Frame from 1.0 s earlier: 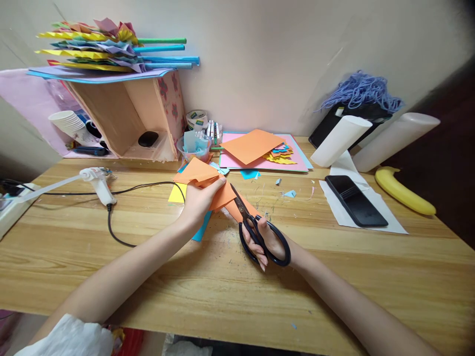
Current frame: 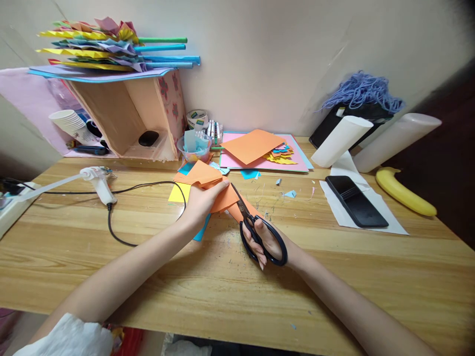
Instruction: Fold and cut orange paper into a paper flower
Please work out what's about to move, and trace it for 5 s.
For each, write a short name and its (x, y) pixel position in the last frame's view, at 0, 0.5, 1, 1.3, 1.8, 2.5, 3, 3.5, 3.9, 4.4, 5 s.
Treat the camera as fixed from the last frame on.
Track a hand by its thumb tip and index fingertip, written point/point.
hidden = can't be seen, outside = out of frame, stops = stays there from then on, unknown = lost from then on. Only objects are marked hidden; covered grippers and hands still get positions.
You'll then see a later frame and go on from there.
black-handled scissors: (254, 227) (254, 228) (256, 227) (256, 227) (257, 227) (258, 225) (291, 186) (300, 192) stops
folded orange paper flower: (215, 187) (219, 191) (220, 191) (220, 191) (222, 188) (225, 190) (244, 197) (243, 221) (244, 218) (249, 222) (245, 210)
left hand: (229, 180)/(222, 175) (232, 185)/(226, 179) (235, 187)/(229, 180) (234, 186)/(228, 179) (237, 186)/(231, 178) (230, 179)/(227, 174) (238, 194)/(239, 185) (241, 218)/(245, 207) (233, 203)/(238, 197) (246, 220)/(246, 217) (241, 206)/(238, 188)
right hand: (257, 220)/(246, 238) (259, 219)/(245, 238) (264, 216)/(246, 237) (259, 218)/(247, 237) (264, 220)/(246, 236) (273, 221)/(247, 238) (287, 191)/(292, 189) (269, 202)/(263, 198) (262, 212)/(260, 201) (273, 235)/(255, 225) (264, 223)/(253, 221)

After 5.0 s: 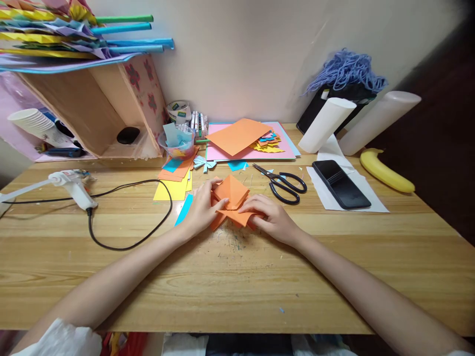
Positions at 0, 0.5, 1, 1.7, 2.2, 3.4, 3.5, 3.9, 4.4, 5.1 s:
folded orange paper flower: (232, 204) (241, 206) (241, 208) (243, 191) (238, 196) (242, 202) (242, 202) (241, 198) (243, 195) (242, 193)
left hand: (228, 199)/(224, 182) (236, 212)/(237, 200) (233, 210)/(237, 206) (211, 185)/(231, 202) (237, 200)/(239, 199) (239, 215)/(240, 190) (234, 204)/(234, 193) (235, 216)/(236, 221) (260, 222)/(253, 218) (260, 220)/(251, 215)
right hand: (251, 214)/(240, 214) (250, 208)/(250, 207) (254, 204)/(257, 209) (281, 198)/(272, 186) (267, 203)/(252, 189) (265, 190)/(248, 193) (264, 191)/(252, 187) (250, 215)/(249, 186) (261, 193)/(257, 181) (265, 209)/(265, 210)

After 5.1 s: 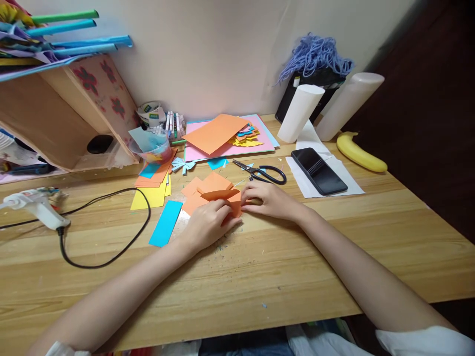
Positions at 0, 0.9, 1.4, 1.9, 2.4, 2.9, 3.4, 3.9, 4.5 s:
left hand: (239, 218)/(232, 214) (228, 207)/(228, 201) (227, 206)/(226, 207) (226, 204)/(222, 197) (225, 204)/(225, 201) (224, 204)/(223, 208) (224, 203)/(220, 208) (222, 209)/(221, 209) (226, 206)/(220, 212)
right hand: (244, 207)/(244, 208) (238, 205)/(234, 209) (242, 202)/(242, 204) (239, 200)/(244, 203) (239, 200)/(246, 202) (238, 198)/(246, 201) (240, 204)/(233, 207) (240, 208)/(233, 210) (258, 202)/(254, 207)

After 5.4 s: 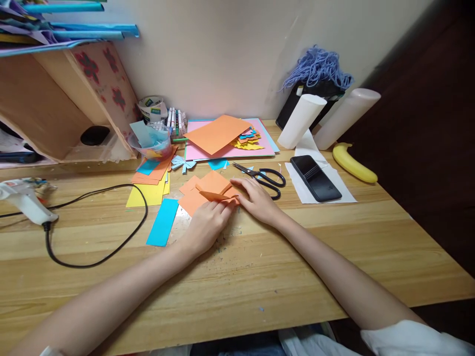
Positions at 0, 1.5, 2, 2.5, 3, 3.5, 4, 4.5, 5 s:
folded orange paper flower: (220, 191) (229, 196) (231, 189) (230, 192) (227, 196) (221, 199) (220, 207) stops
left hand: (227, 213)/(234, 205) (217, 202)/(230, 206) (226, 195)/(224, 211) (220, 192)/(219, 205) (222, 207)/(214, 209) (207, 219)/(210, 218) (210, 228)/(217, 227) (212, 234)/(214, 232) (211, 233)/(214, 232)
right hand: (238, 194)/(230, 182) (240, 196)/(244, 179) (243, 192)/(250, 175) (241, 205)/(238, 202) (238, 213)/(233, 214) (225, 222)/(228, 224) (226, 236)/(230, 235) (228, 236)/(225, 234) (227, 235)/(223, 235)

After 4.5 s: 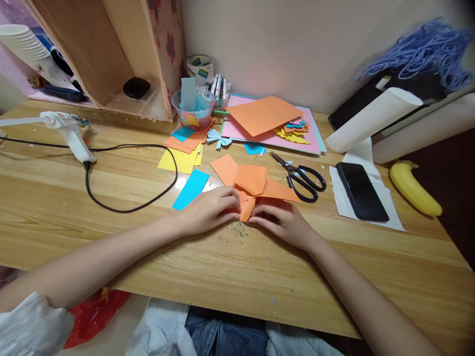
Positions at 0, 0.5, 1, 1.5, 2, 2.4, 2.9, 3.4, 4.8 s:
right hand: (254, 221)/(251, 219) (254, 220)/(249, 219) (253, 221)/(250, 223) (254, 224)/(251, 227) (252, 207)/(250, 210) (251, 205)/(250, 209) (247, 206)/(250, 208) (246, 202)/(252, 208) (252, 215)/(241, 215)

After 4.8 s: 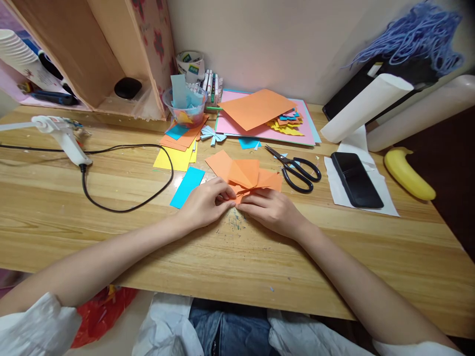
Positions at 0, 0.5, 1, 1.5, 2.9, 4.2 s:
folded orange paper flower: (246, 182) (246, 183) (246, 184) (246, 183) (246, 193) (246, 189)
left hand: (235, 202)/(233, 201) (228, 203)/(234, 199) (220, 205)/(235, 198) (221, 200)/(234, 197) (222, 204)/(233, 203) (260, 220)/(249, 220)
right hand: (247, 209)/(238, 209) (256, 204)/(256, 213) (252, 209)/(248, 210) (236, 209)/(230, 209) (256, 192)/(255, 175) (273, 218)/(270, 216)

